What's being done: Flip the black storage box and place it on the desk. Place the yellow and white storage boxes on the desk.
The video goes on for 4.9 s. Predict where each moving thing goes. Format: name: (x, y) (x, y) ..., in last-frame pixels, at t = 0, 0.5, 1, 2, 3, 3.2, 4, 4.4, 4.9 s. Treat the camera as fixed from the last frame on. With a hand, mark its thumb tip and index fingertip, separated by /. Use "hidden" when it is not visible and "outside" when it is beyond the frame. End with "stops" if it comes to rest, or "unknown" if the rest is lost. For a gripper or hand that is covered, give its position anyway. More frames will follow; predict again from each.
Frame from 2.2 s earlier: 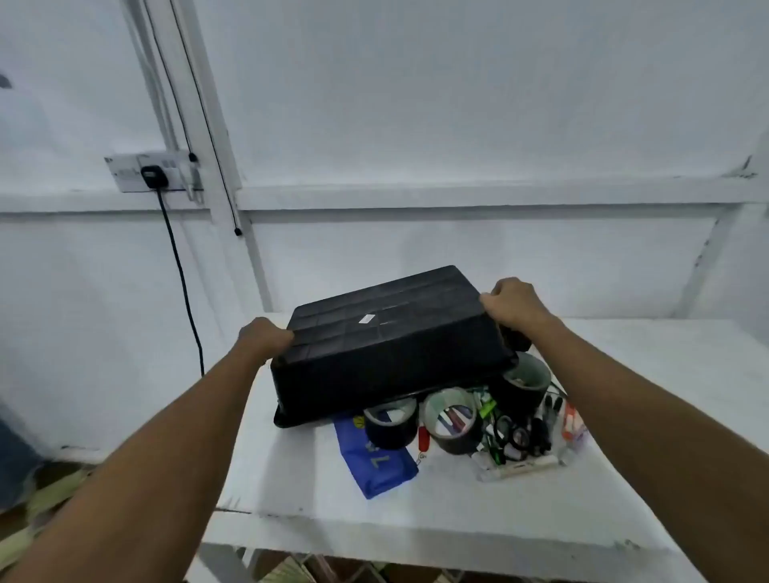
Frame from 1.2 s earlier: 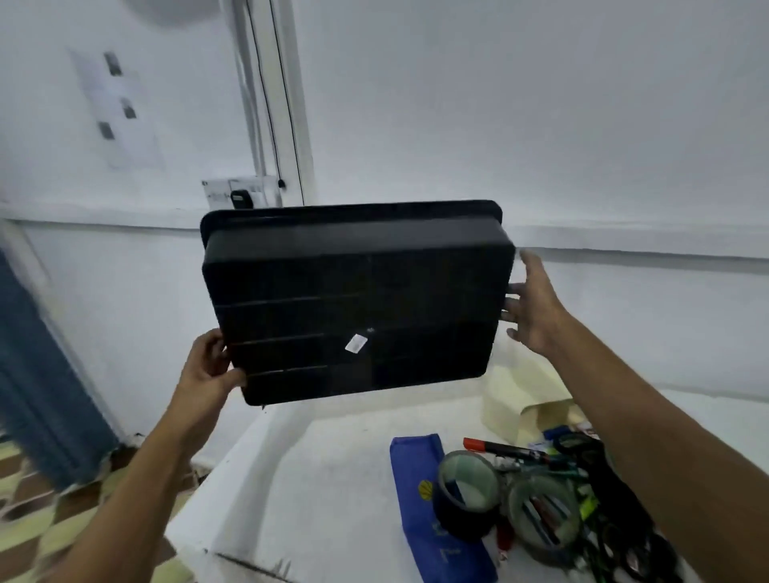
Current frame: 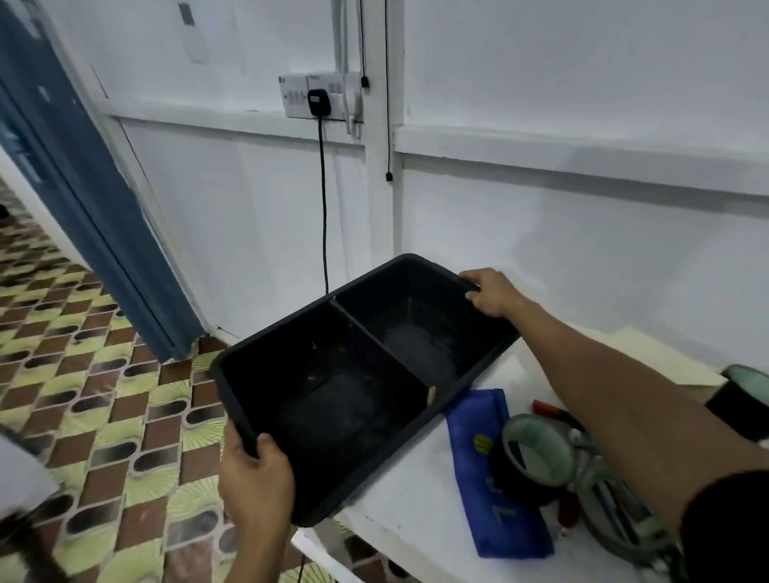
black storage box: (367, 379) (370, 365) (389, 359) (384, 327) stops
yellow storage box: (655, 361) (655, 361) (655, 361) (655, 361) (620, 334) (597, 330) stops
left hand: (261, 434)/(246, 407) (332, 435)/(284, 425) (317, 329)/(318, 319) (487, 330)/(482, 302) (548, 335)/(554, 347) (538, 341)/(544, 348) outside/(758, 332) outside outside
right hand: (470, 296)/(457, 282) (477, 308)/(490, 291) (437, 348)/(484, 324) (580, 367)/(592, 344) (632, 349)/(638, 365) (603, 349)/(610, 340) outside outside outside

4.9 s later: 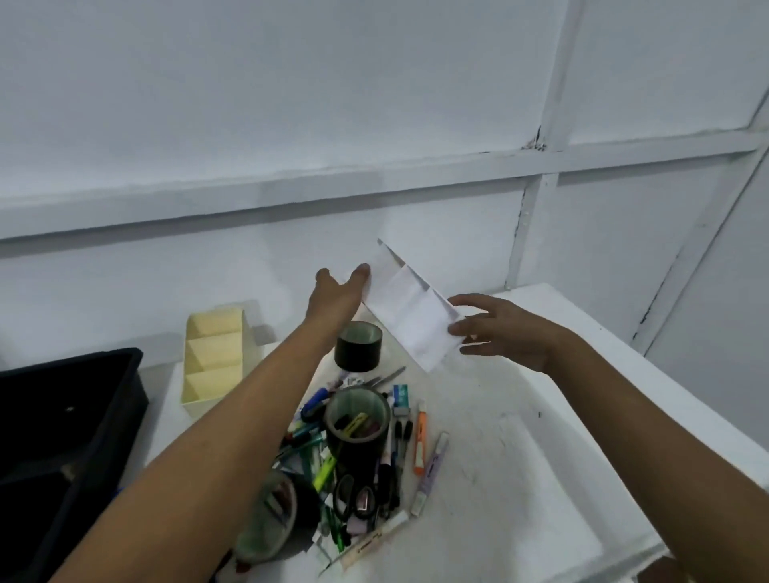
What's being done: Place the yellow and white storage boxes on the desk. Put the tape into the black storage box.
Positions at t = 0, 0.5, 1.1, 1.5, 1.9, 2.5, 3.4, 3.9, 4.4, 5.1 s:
white storage box: (411, 307) (278, 278) (291, 310) stops
black tape roll: (209, 530) (209, 530) (209, 530) (209, 530) (209, 530) (200, 524) (60, 394) outside outside outside
black tape roll: (276, 517) (276, 517) (276, 517) (276, 517) (276, 517) (275, 519) (142, 396) (27, 392) (54, 404) (67, 400)
left hand: (367, 263)/(337, 272) (254, 274)/(252, 255) (271, 330)/(260, 298) (274, 340)/(274, 311) (265, 337)/(264, 314) (184, 523)/(193, 502) (10, 432)/(24, 421) outside outside outside
right hand: (451, 334)/(444, 308) (299, 293)/(296, 292) (319, 327)/(308, 312) (323, 336)/(320, 315) (324, 324)/(328, 318) (253, 517)/(246, 508) (138, 409)/(132, 393) (20, 416)/(29, 409) (55, 430)/(52, 429) (65, 427)/(56, 418)

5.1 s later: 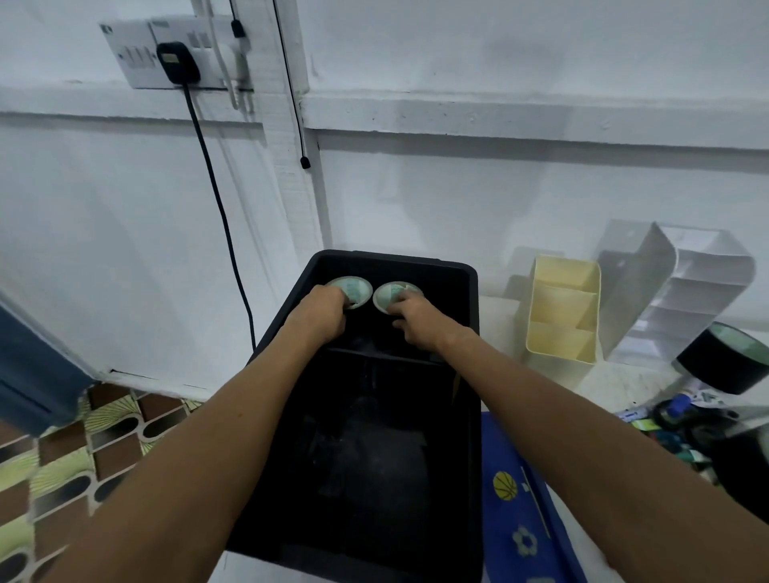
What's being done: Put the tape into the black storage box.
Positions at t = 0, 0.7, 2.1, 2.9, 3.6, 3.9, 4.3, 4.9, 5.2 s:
black tape roll: outside outside outside (452, 300) (420, 339) (420, 341) (423, 342) (430, 343) (430, 343)
black tape roll: (725, 357) (725, 357) outside (368, 281) (371, 321) (371, 328) stops
left hand: (339, 314)/(350, 308) (482, 283)/(478, 272) outside (352, 304)/(356, 287) (363, 341)/(353, 344) (366, 342)/(346, 348) (373, 343)/(356, 356) (433, 308)/(421, 313) (592, 334)/(583, 322)
right hand: (404, 326)/(393, 314) (510, 300)/(504, 286) outside (491, 291)/(468, 286) (450, 320)/(442, 320) (446, 324)/(439, 322) (445, 318)/(434, 323) (502, 307)/(486, 301) (676, 356)/(650, 349)

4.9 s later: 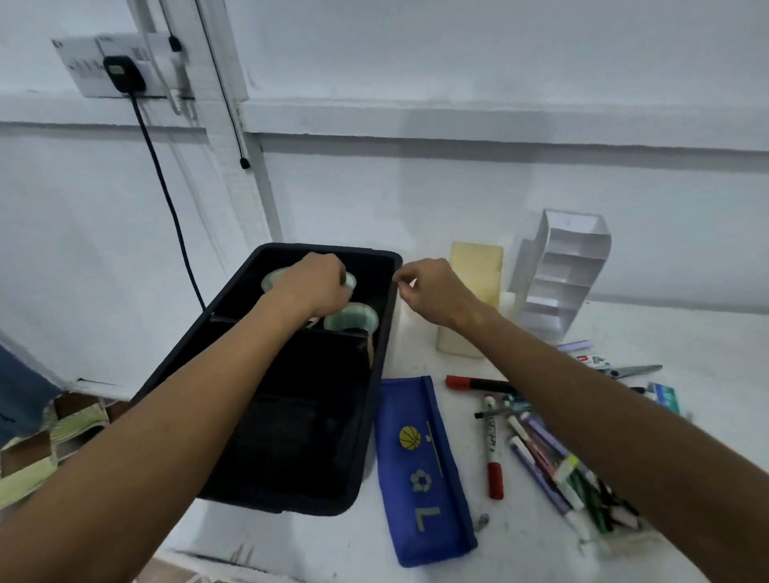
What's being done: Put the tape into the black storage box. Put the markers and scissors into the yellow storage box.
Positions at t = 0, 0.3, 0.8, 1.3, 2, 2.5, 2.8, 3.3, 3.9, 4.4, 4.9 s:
black marker with red cap: (481, 385) (481, 385) (481, 385) (486, 383) (454, 244) (450, 278) (446, 281) (441, 285) stops
marker with blue cap: (573, 346) (573, 346) (573, 346) (529, 363) (513, 250) (486, 282) (481, 284) (475, 285) stops
white marker with red cap: (493, 447) (493, 447) (493, 447) (493, 447) (493, 447) (493, 447) (493, 447) (493, 447) (493, 447) (493, 445) (488, 394)
left hand: (345, 284)/(339, 291) (477, 300)/(476, 293) (483, 371)/(494, 358) (464, 388)/(463, 377) (462, 226)/(460, 227) (456, 274)/(452, 277) (452, 279)/(451, 278) (449, 287)/(442, 278) (475, 314)/(468, 297) (513, 467)/(484, 466) (486, 395)/(468, 395)
right hand: (405, 281)/(395, 278) (546, 317)/(529, 313) (566, 368)/(554, 356) (535, 367)/(524, 353) (517, 236)/(515, 226) (488, 285)/(486, 276) (476, 291)/(477, 281) (473, 294)/(476, 282) (514, 343)/(506, 332) (587, 435)/(575, 419) (571, 405)/(563, 394)

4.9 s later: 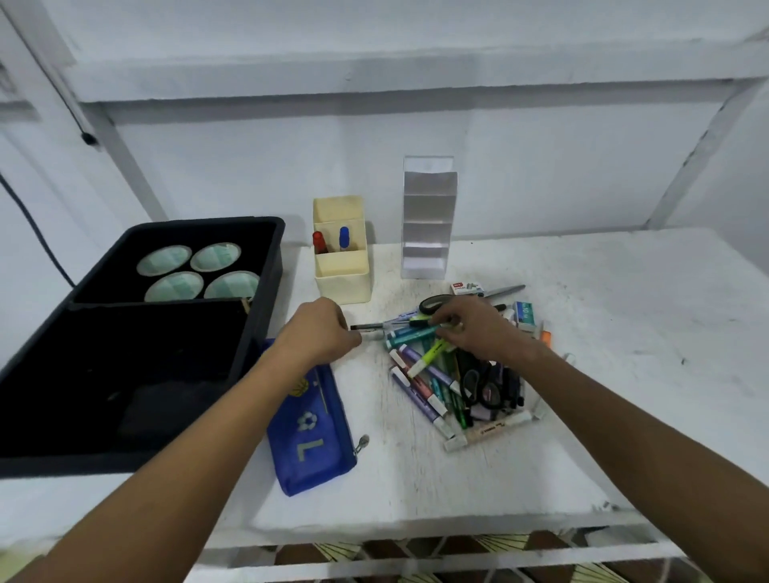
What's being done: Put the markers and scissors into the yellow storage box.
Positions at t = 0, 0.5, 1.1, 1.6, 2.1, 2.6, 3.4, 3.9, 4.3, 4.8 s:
white marker with red cap: (364, 333) (388, 299) (384, 296) (332, 178) (329, 216) (331, 236) stops
marker with black cap: (510, 370) (510, 370) (476, 312) (363, 174) (356, 207) (354, 234) stops
large black-handled scissors: (466, 299) (466, 299) (466, 299) (466, 299) (466, 299) (466, 299) (466, 299) (475, 291) (460, 306) (442, 299)
small black-handled scissors: (482, 386) (482, 386) (482, 386) (482, 386) (482, 386) (482, 386) (482, 386) (482, 386) (488, 386) (489, 368)
left hand: (358, 333)/(344, 336) (400, 301)/(392, 300) (397, 283)/(384, 286) (339, 157)/(330, 158) (336, 209)/(332, 205) (332, 233)/(332, 238) (435, 284)/(432, 272) (459, 318)/(443, 283) (443, 338)/(431, 294) (425, 307)/(416, 287)
right hand: (437, 330)/(433, 321) (527, 340)/(512, 330) (475, 328)/(466, 312) (362, 172)/(362, 161) (359, 221)/(356, 209) (367, 241)/(357, 229) (514, 298)/(507, 293) (478, 345)/(485, 343) (481, 413)/(467, 372) (479, 367)/(466, 360)

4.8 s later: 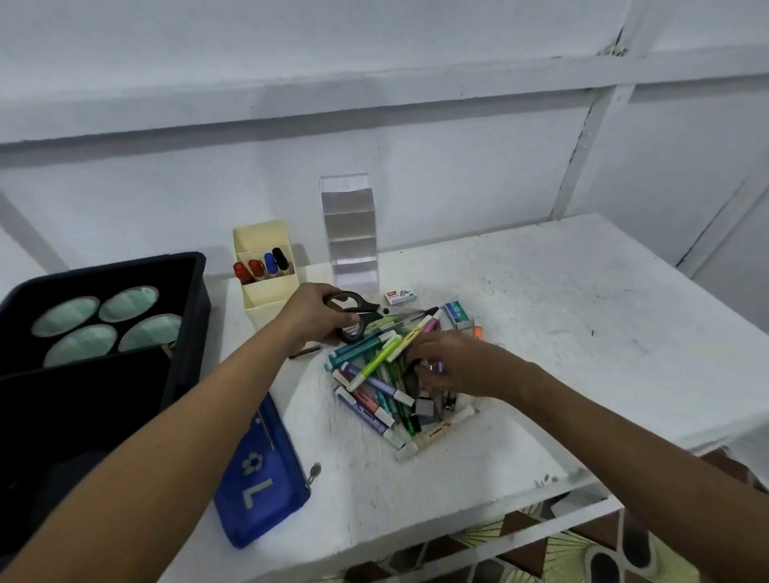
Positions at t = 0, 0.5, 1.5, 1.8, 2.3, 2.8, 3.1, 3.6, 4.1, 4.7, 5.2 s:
large black-handled scissors: (367, 314) (279, 191) (231, 212) (230, 221) (226, 221) (226, 233) stops
small black-handled scissors: (427, 370) (349, 238) (266, 222) (273, 228) (259, 232) (254, 237) stops
thin pen with black cap: (324, 344) (324, 344) (324, 344) (324, 344) (324, 344) (324, 344) (324, 344) (335, 341) (329, 347) (360, 315) (416, 313)
left hand: (359, 322)/(348, 303) (267, 170)/(255, 173) (231, 206)/(225, 210) (229, 213)/(230, 219) (239, 237)/(218, 222) (211, 230)/(210, 238) (231, 231)/(224, 226) (314, 348)/(316, 332) (307, 361)/(303, 350) (350, 343)/(343, 336) (415, 352)/(407, 348)
right hand: (417, 371)/(404, 367) (343, 230)/(347, 221) (269, 217)/(270, 217) (274, 227)/(275, 230) (264, 233)/(270, 236) (282, 238)/(276, 231) (299, 255)/(293, 253) (388, 358)/(382, 345) (391, 346)/(383, 334) (410, 338)/(409, 330) (437, 386)/(466, 385)

